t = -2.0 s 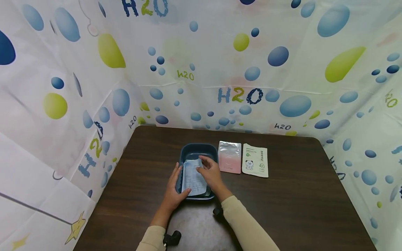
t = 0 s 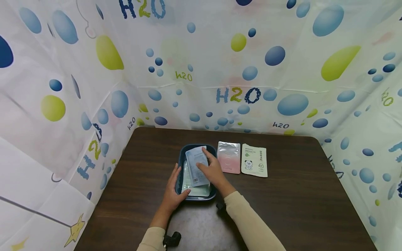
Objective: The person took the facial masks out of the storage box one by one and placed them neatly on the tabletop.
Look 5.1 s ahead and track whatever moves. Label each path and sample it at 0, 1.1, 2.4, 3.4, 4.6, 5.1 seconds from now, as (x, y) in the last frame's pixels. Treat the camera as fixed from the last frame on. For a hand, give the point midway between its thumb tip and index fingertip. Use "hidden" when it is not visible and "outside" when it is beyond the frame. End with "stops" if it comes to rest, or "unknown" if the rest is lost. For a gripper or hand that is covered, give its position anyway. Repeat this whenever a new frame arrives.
light blue facial mask packet: (198, 166) (210, 148) (231, 139) (253, 136) (272, 141) (279, 148)
right hand: (195, 155) (210, 138) (234, 128) (257, 126) (277, 131) (283, 137)

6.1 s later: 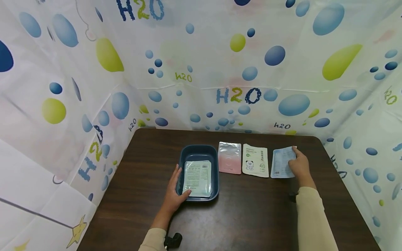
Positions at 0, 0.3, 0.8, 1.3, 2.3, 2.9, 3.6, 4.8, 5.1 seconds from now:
right hand: (289, 155) (288, 158) (287, 160) (287, 162) (287, 163) (292, 159) (292, 148) (280, 129) (271, 127)

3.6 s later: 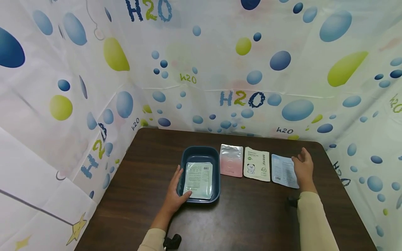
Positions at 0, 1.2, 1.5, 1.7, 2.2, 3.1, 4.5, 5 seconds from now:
right hand: (295, 152) (283, 133) (275, 130) (266, 129) (248, 130) (225, 135) (201, 159) (197, 161)

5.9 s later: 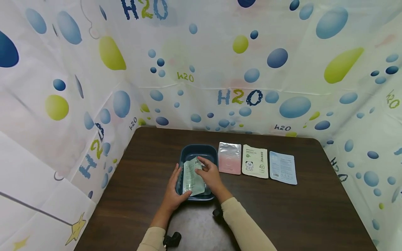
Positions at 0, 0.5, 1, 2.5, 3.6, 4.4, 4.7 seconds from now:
pale green facial mask packet: (194, 176) (193, 172) (193, 171) (201, 161) (220, 156) (235, 163) (235, 171)
right hand: (192, 163) (191, 163) (192, 162) (203, 150) (224, 144) (240, 151) (237, 159)

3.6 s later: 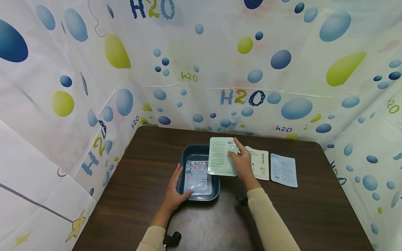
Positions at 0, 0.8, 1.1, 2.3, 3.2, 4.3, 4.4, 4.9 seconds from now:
pale green facial mask packet: (222, 156) (237, 164) (236, 172) (230, 189) stops
right hand: (227, 144) (242, 152) (239, 159) (229, 183) (228, 186) (233, 179) (235, 177) (240, 162)

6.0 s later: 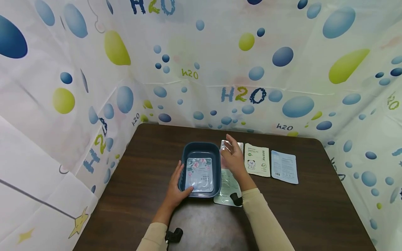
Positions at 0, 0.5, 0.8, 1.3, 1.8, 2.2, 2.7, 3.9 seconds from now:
right hand: (219, 142) (205, 148) (200, 154) (197, 158) (199, 157) (195, 159) (194, 160) (197, 155)

